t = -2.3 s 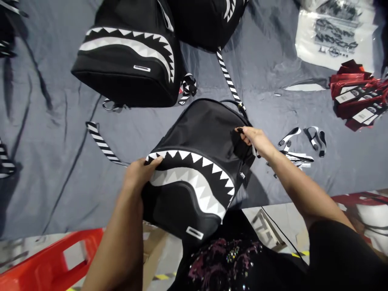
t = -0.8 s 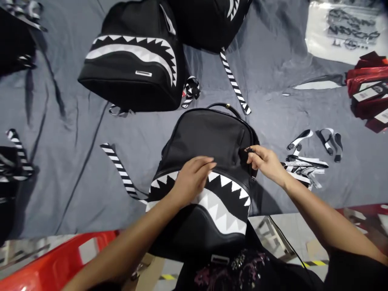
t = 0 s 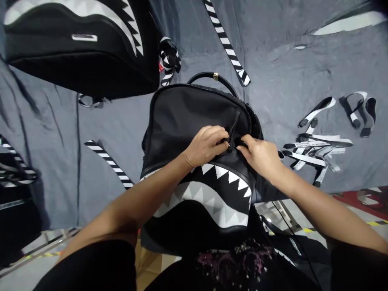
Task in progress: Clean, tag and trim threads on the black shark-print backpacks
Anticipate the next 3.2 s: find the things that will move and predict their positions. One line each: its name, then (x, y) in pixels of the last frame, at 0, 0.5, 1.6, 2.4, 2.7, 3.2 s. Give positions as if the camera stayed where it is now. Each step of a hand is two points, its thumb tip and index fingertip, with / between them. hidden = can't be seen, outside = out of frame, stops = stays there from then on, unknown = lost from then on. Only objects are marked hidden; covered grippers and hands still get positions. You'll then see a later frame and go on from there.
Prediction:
black shark-print backpack: (199, 166) (198, 163) (198, 153) (198, 151) (199, 161) (203, 158)
black-and-white zipper pull strap: (241, 145) (234, 140) (232, 142) (236, 134) (239, 126) hidden
left hand: (226, 146)/(225, 147) (223, 143)/(225, 144) (221, 144)/(224, 148) (221, 153)/(230, 149) (223, 154)/(230, 147) (236, 152)/(234, 132)
right hand: (240, 147)/(242, 143) (234, 144)/(234, 136) (231, 143)/(232, 141) (230, 140)/(234, 139) (236, 129)/(236, 129) (236, 122)/(237, 120)

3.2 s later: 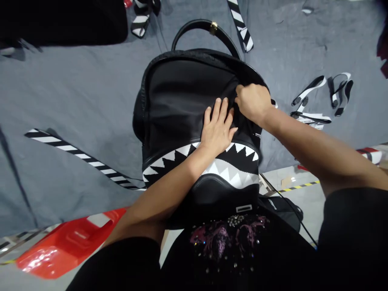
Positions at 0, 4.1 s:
left hand: (239, 127)/(239, 106) (192, 130)/(149, 76)
right hand: (238, 94)/(238, 93) (366, 70)/(374, 65)

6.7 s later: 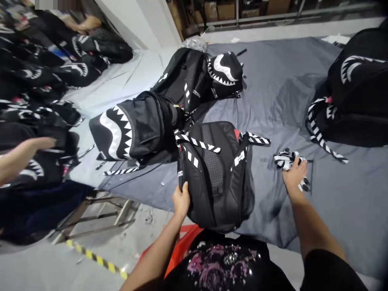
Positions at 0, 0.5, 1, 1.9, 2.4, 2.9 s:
black shark-print backpack: (215, 174) (219, 186) (230, 189) (232, 185) (224, 183) (221, 158)
black-and-white zipper pull strap: hidden hidden (318, 176) (283, 215) (278, 221) (274, 202)
left hand: (185, 183)/(186, 185) (192, 184)/(192, 185) (237, 197)/(240, 189) (251, 174)/(254, 163) (244, 171)/(245, 163) (232, 152)/(230, 148)
right hand: (285, 166)/(296, 157) (292, 187)/(301, 182) (314, 178)/(317, 176) (280, 218)/(280, 215) (279, 225)/(273, 222) (275, 210)/(269, 203)

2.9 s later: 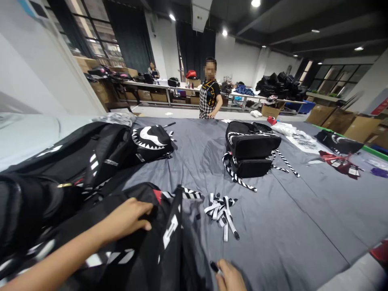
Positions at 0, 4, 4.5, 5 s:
black shark-print backpack: (130, 242) outside outside (144, 286)
left hand: (149, 225)/(145, 222) (131, 277)/(124, 257) (185, 232)/(186, 230) (180, 225)/(177, 224)
right hand: (218, 280)/(212, 273) (250, 159)/(247, 159) (178, 264)/(174, 268) (196, 252)/(190, 253)

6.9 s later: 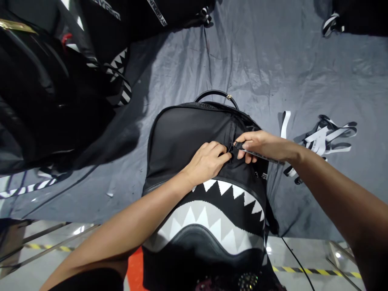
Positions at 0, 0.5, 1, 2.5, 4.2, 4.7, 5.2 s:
black shark-print backpack: (206, 192) (206, 192) (209, 193) (212, 179) (210, 182) (211, 177) (213, 179)
black-and-white zipper pull strap: (258, 154) (262, 159) (235, 150) (230, 149) hidden hidden hidden
left hand: (226, 158)/(229, 156) (226, 159)/(229, 157) (226, 158)/(228, 156) (222, 157)/(227, 155) (236, 163)/(230, 148) (236, 163)/(230, 147) (238, 151)/(229, 137)
right hand: (240, 148)/(235, 148) (241, 152)/(240, 150) (240, 150)/(238, 151) (232, 150)/(232, 149) unknown

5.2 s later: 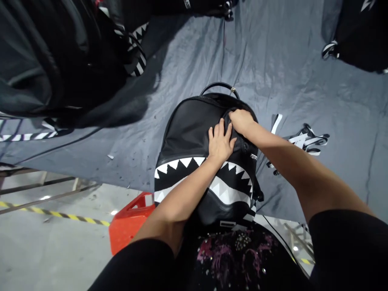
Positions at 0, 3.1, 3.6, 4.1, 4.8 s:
black shark-print backpack: (207, 162) outside stops
black shark-print backpack: (55, 57) hidden hidden (186, 156) (212, 149)
black-and-white zipper pull strap: (276, 124) (276, 124) (276, 124) (278, 124) (302, 168)
right hand: (234, 122)/(233, 119) (285, 159)/(285, 150) (293, 164)/(295, 155) (278, 138)/(279, 132) (306, 171)/(304, 169)

